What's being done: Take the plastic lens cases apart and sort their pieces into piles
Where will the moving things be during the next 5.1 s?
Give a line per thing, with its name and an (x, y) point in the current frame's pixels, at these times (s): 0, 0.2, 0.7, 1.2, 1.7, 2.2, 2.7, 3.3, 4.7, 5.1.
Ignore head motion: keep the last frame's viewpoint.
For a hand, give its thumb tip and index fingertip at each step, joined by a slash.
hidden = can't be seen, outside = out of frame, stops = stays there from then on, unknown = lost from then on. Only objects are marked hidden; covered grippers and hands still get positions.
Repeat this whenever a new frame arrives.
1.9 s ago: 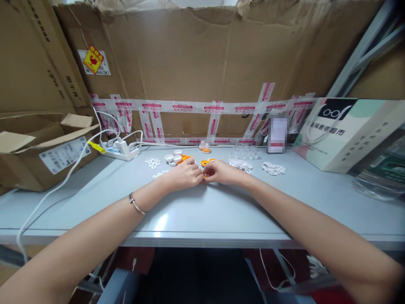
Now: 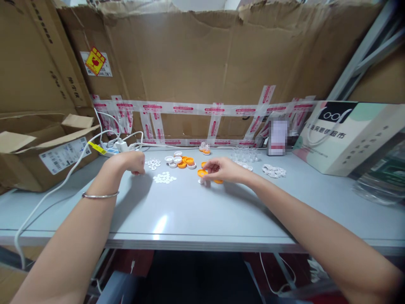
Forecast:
orange plastic cap: (202, 173) (207, 162) (226, 170) (222, 174) stops
small white plastic plug: (201, 182) (201, 182) (201, 180) (195, 166) (164, 163) hidden hidden hidden hidden hidden
orange lens case cap: (206, 152) (206, 152) (206, 152) (206, 152) (206, 152) (206, 152) (204, 150) (202, 147) (202, 187) (202, 186)
clear plastic lens vial: hidden hidden hidden hidden hidden (207, 147) (207, 145) (206, 143) (202, 181) (203, 177)
white lens holder stem: hidden hidden hidden hidden hidden hidden hidden (206, 144) (201, 182) (202, 178)
left hand: (140, 172)/(137, 176) (149, 165)/(148, 168) (200, 179)/(205, 177) (191, 165)/(193, 168) (161, 165)/(163, 165) (158, 164)/(159, 162) (162, 156)/(162, 155) (171, 158)/(170, 157) (203, 193)/(200, 187) (206, 193)/(201, 185)
right hand: (203, 179)/(203, 173) (208, 167)/(208, 161) (227, 175)/(227, 168) (224, 178)/(223, 171) (220, 180)/(222, 173) (224, 155)/(225, 158) unknown

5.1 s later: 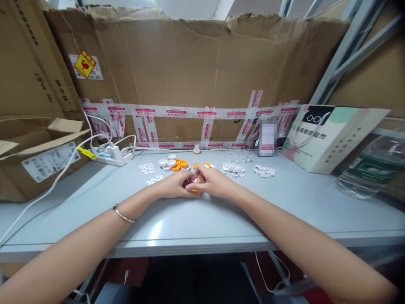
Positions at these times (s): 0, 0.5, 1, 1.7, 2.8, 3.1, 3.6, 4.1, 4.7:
clear plastic lens vial: (196, 180) (196, 180) (196, 180) (222, 140) hidden hidden hidden hidden hidden
white lens holder stem: (196, 181) (197, 182) (197, 181) (196, 180) (195, 180) (195, 180) (195, 179) (193, 178) (194, 163)
right hand: (188, 188)/(198, 179) (196, 188)/(195, 185) (189, 185)/(194, 179) (221, 139)/(225, 133) (211, 143)/(210, 144) (192, 173)/(193, 170) (192, 184)/(196, 183) (192, 184)/(194, 183) (189, 168)/(192, 170)

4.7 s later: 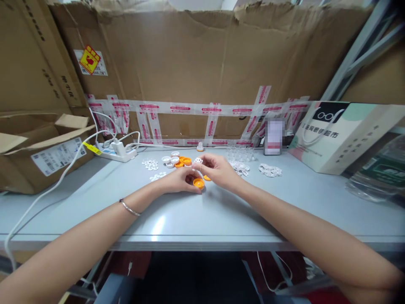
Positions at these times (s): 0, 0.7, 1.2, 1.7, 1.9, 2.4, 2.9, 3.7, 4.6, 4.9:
white lens holder stem: (198, 160) (201, 154) (202, 158) (202, 159) (203, 162) (201, 164) (185, 148) (198, 160) (201, 161) (201, 162)
left hand: (203, 193)/(201, 182) (198, 160)/(203, 155) (197, 164)/(206, 156) (196, 164)/(204, 157) (199, 167)/(204, 160) (198, 166)/(200, 162) (186, 153)/(189, 148) (197, 160)/(198, 158) (196, 164)/(202, 159) (196, 165)/(202, 160)
right hand: (193, 165)/(196, 167) (199, 156)/(201, 160) (203, 154)/(201, 161) (203, 151)/(202, 161) (201, 154)/(201, 165) (200, 157)/(203, 167) (234, 156)/(238, 159) (202, 158)/(199, 162) (201, 155)/(202, 163) (202, 156)/(202, 165)

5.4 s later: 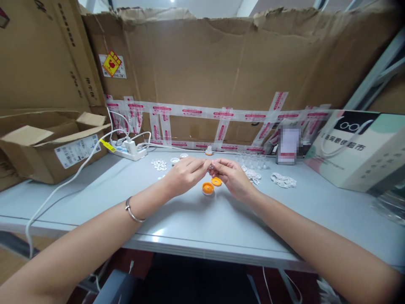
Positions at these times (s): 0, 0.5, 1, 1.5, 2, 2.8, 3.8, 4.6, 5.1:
white lens basket flap: hidden hidden hidden hidden (211, 165) (212, 169) (242, 165) (264, 147) hidden
left hand: (205, 170)/(212, 165) (205, 170)/(210, 168) (207, 169)/(210, 168) (207, 168)/(213, 165) (208, 167)/(208, 160) (208, 172)/(209, 166) (205, 171)/(207, 165) (210, 176)/(210, 172) (210, 187)/(208, 183)
right hand: (212, 162)/(211, 170) (212, 166)/(207, 167) (210, 165)/(205, 166) (211, 164)/(206, 162) (213, 162)/(210, 165) (211, 165)/(213, 170) (242, 166)/(245, 167) (264, 144)/(264, 148) (276, 166)/(285, 171)

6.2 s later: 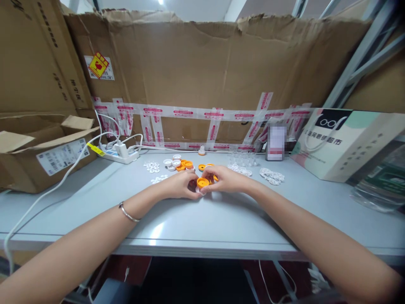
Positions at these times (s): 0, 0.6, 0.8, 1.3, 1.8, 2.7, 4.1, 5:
orange lens case cap: (202, 182) (203, 165) (203, 163) (183, 168) (184, 176) hidden (185, 176) (185, 176)
left hand: (202, 196)/(197, 191) (200, 173)/(206, 161) (196, 166)/(202, 165) (182, 172)/(181, 172) (185, 177)/(184, 175) (199, 189)/(200, 190) (171, 175)/(170, 178) unknown
right hand: (203, 192)/(204, 185) (202, 173)/(202, 164) (202, 171)/(199, 162) (202, 180)/(201, 176) (207, 187)/(205, 180) (201, 198)/(203, 190) (203, 195)/(198, 187) (203, 196)/(198, 186)

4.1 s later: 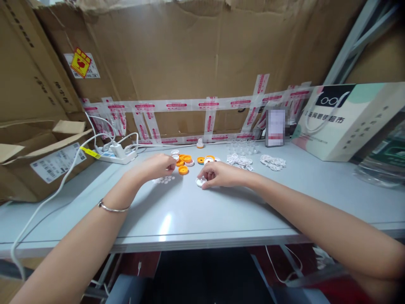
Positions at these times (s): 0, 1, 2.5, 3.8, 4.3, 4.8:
right hand: (204, 188)/(198, 181) (203, 189)/(197, 179) (202, 177)/(205, 177) (205, 182)/(204, 175) (205, 189)/(204, 182) (205, 188)/(205, 183)

